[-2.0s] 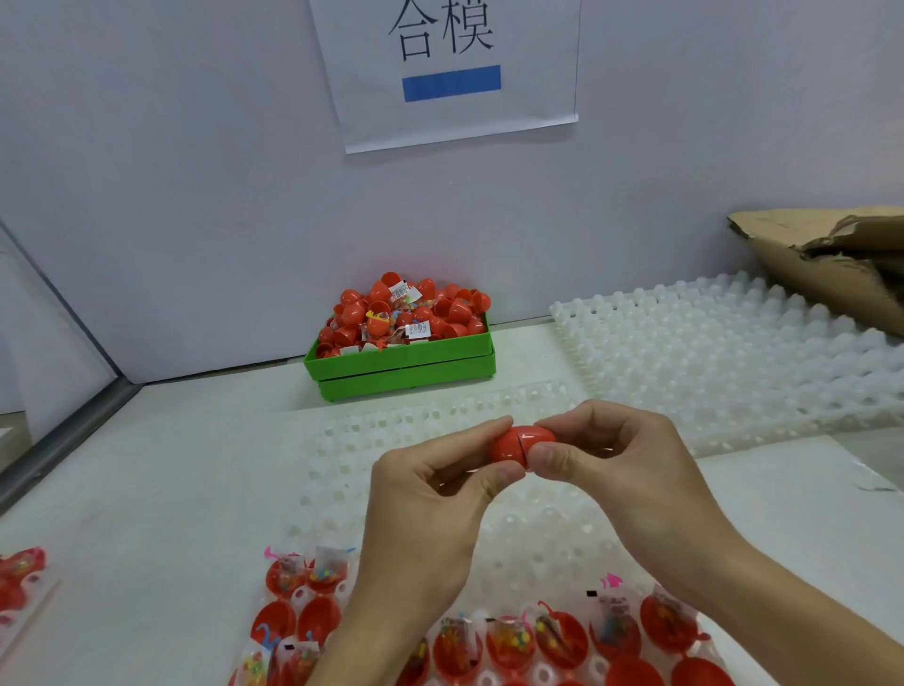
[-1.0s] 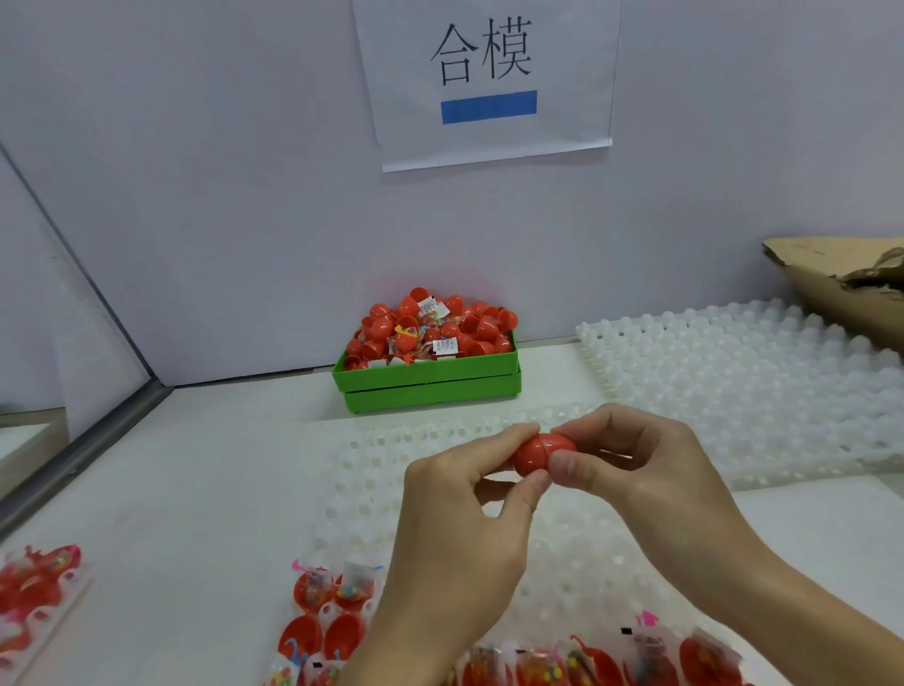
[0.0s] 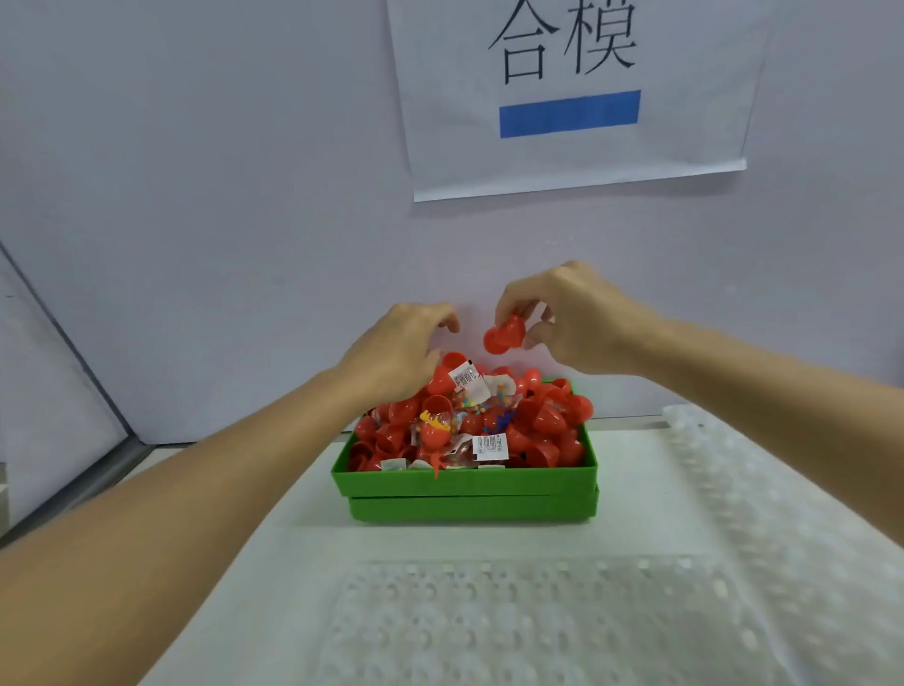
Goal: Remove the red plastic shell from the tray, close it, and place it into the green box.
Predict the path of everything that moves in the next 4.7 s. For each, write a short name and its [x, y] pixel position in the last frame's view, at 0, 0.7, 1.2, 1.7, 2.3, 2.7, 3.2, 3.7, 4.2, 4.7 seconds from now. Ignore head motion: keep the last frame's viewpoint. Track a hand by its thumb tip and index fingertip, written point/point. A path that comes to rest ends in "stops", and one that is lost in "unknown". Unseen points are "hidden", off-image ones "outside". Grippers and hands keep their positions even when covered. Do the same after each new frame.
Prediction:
red plastic egg shell: [504, 335] [515, 370] stops
left hand: [437, 347]/[455, 326] [389, 446]/[423, 467] outside outside outside outside outside/[826, 642] outside outside outside
right hand: [536, 334]/[502, 327] [613, 355]/[556, 343] outside outside outside outside outside outside outside outside

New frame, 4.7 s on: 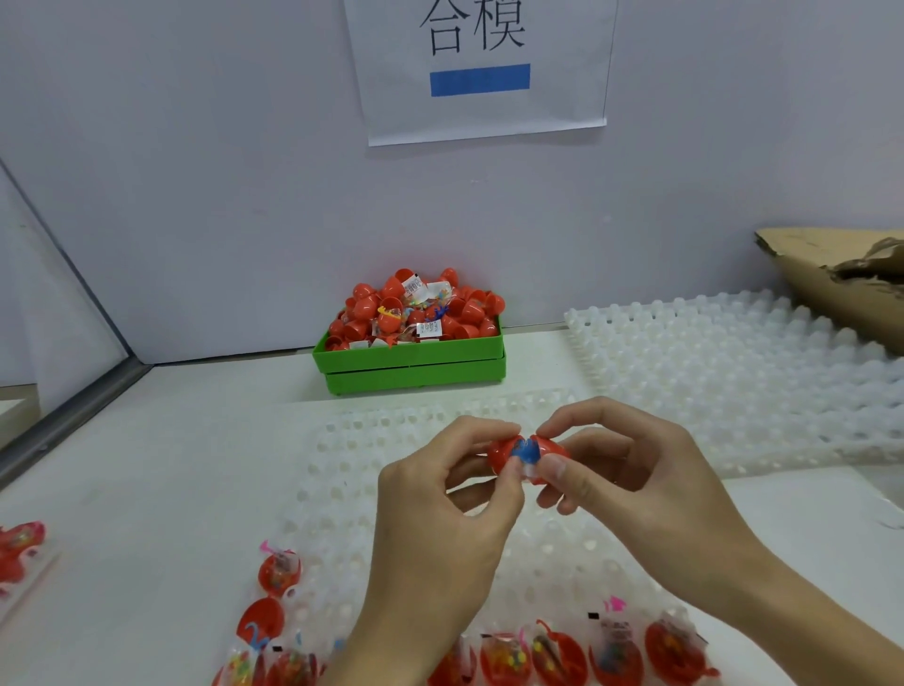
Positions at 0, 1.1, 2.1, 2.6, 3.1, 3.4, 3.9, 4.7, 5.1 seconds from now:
red egg shell with blue toy: [527, 455] [549, 450] [539, 472] [546, 460] [542, 471] [539, 477] [537, 474] [543, 473] [525, 462]
left hand: [523, 464]/[540, 443] [550, 480]/[554, 401] [532, 499]/[550, 446] [562, 495]/[548, 428] [541, 510]/[553, 462] [519, 499]/[550, 447] [537, 486]/[529, 450] [555, 497]/[562, 433] [530, 466]/[539, 418]
right hand: [542, 466]/[540, 442] [562, 448]/[558, 436] [552, 488]/[540, 454] [553, 479]/[542, 431] [546, 495]/[536, 439] [553, 491]/[534, 450] [508, 501]/[503, 469] [557, 477]/[505, 439] [526, 493]/[496, 430]

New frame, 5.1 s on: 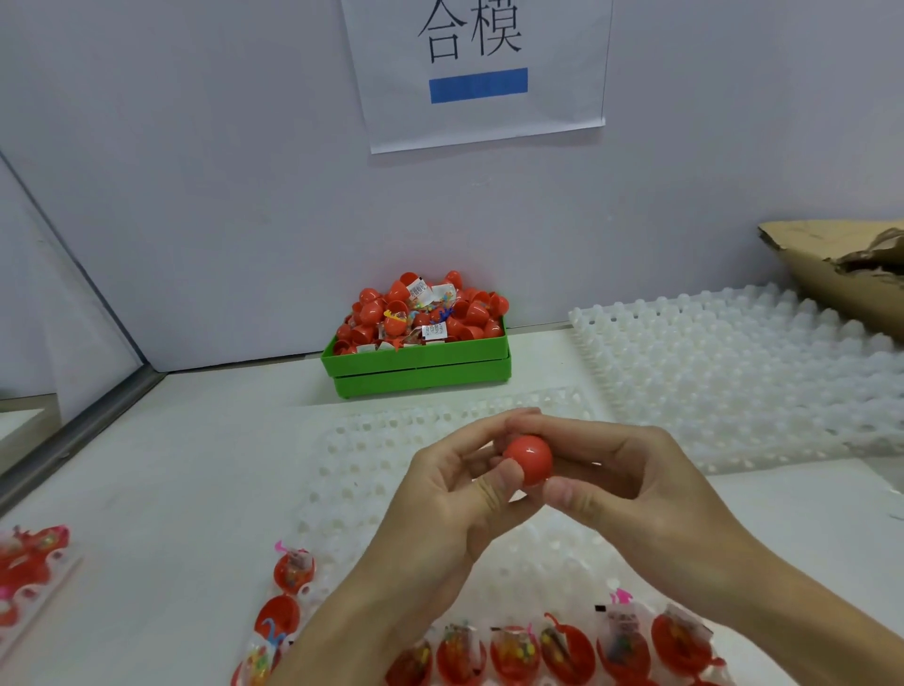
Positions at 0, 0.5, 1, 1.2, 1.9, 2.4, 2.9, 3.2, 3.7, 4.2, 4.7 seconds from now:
red egg shell with blue toy: [528, 458] [539, 448] [527, 467] [520, 446] [467, 412] [529, 453] [552, 381] [766, 217] [865, 224] hidden hidden
left hand: [533, 462]/[542, 415] [540, 478]/[537, 428] [515, 485]/[550, 447] [511, 450]/[523, 428] [495, 433]/[457, 403] [548, 480]/[540, 419] [510, 461]/[499, 401] [486, 418]/[504, 409] [496, 446]/[503, 451] [397, 411]/[411, 424] [290, 424]/[306, 424]
right hand: [531, 488]/[500, 427] [539, 466]/[535, 430] [532, 479]/[515, 442] [556, 445]/[543, 377] [574, 430]/[552, 405] [531, 472]/[525, 432] [562, 389]/[549, 387] [779, 208]/[739, 230] [789, 241]/[767, 227] [539, 378]/[514, 385] [320, 536]/[305, 521]

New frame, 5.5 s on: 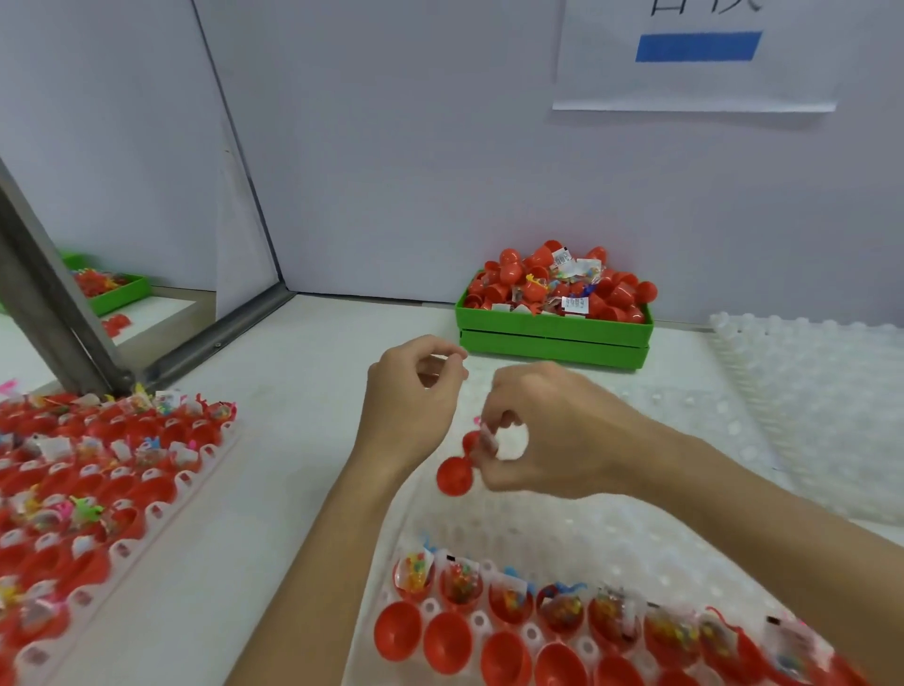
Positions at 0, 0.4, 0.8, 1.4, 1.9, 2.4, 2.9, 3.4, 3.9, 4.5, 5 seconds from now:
red egg shell with pink toy: [465, 463] [623, 449] [632, 467] [646, 475] [646, 475] [648, 460] [678, 444] [679, 451] [685, 463] [685, 458] [675, 467]
left hand: [451, 354]/[468, 357] [656, 495]/[643, 433] [673, 493]/[671, 458] [689, 502]/[687, 468] [690, 500]/[688, 466] [687, 485]/[676, 426] [671, 465]/[651, 415] [666, 464]/[664, 429] [701, 487]/[703, 443] [696, 489]/[695, 438] [668, 493]/[687, 466]
right hand: [469, 451]/[492, 446] [642, 446]/[653, 454] [711, 432]/[678, 436] [710, 464]/[689, 457] [701, 470]/[683, 458] [690, 486]/[668, 450] [717, 489]/[696, 451] [696, 477]/[683, 445] [694, 482]/[711, 439] [691, 480]/[697, 445] [687, 477]/[699, 469]

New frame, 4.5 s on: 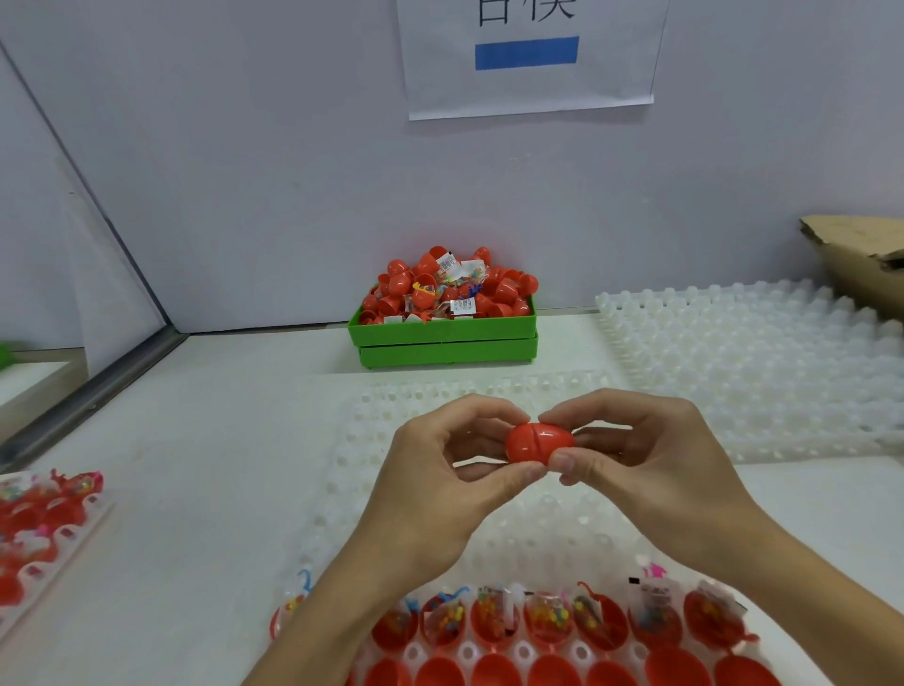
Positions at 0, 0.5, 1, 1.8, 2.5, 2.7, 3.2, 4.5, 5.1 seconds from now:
red egg shell with pink toy: [538, 443] [535, 453] [529, 456] [540, 446] [543, 432] [547, 437] [541, 451] [532, 439] [604, 335]
left hand: [547, 471]/[538, 423] [532, 479]/[536, 452] [536, 481]/[534, 452] [563, 465]/[557, 405] [518, 408]/[539, 397] [548, 454]/[550, 415] [526, 471]/[548, 435] [588, 493]/[545, 398] [554, 459]/[537, 392]
right hand: [543, 464]/[541, 430] [546, 461]/[547, 452] [531, 466]/[522, 439] [536, 459]/[525, 414] [543, 451]/[529, 422] [554, 448]/[537, 432] [549, 456]/[530, 429] [528, 451]/[531, 425] [606, 330]/[585, 337]

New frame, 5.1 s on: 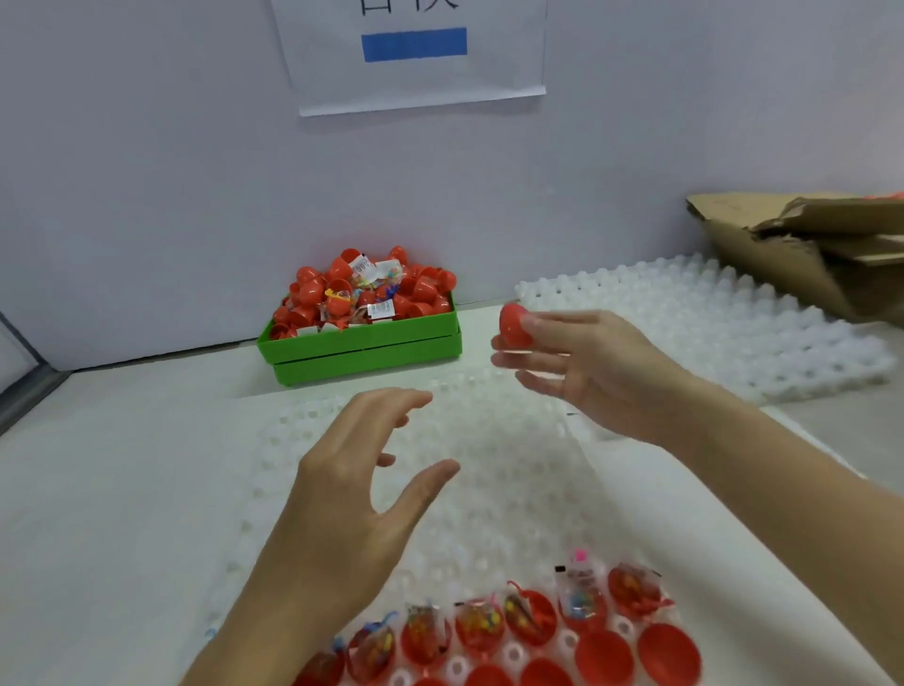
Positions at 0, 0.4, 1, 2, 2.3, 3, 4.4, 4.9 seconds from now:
red egg shell with pink toy: [516, 327] [708, 191] hidden hidden hidden hidden hidden hidden
red egg shell with red toy: [653, 622] [653, 622] [653, 622] [653, 622] [653, 622] [521, 486] [487, 450] [480, 461]
left hand: [470, 462]/[448, 395] [437, 448]/[436, 433] [413, 459]/[425, 463] [412, 480]/[415, 484] [419, 486]/[418, 484] [577, 598]/[531, 469] [480, 479]/[508, 440] [470, 458]/[491, 443]
right hand: [517, 322]/[498, 331] [708, 192]/[678, 191] [577, 282]/[558, 289] [639, 576]/[584, 544] [647, 642]/[560, 557] [514, 519]/[507, 474] [511, 472]/[501, 420] [502, 476]/[492, 441]

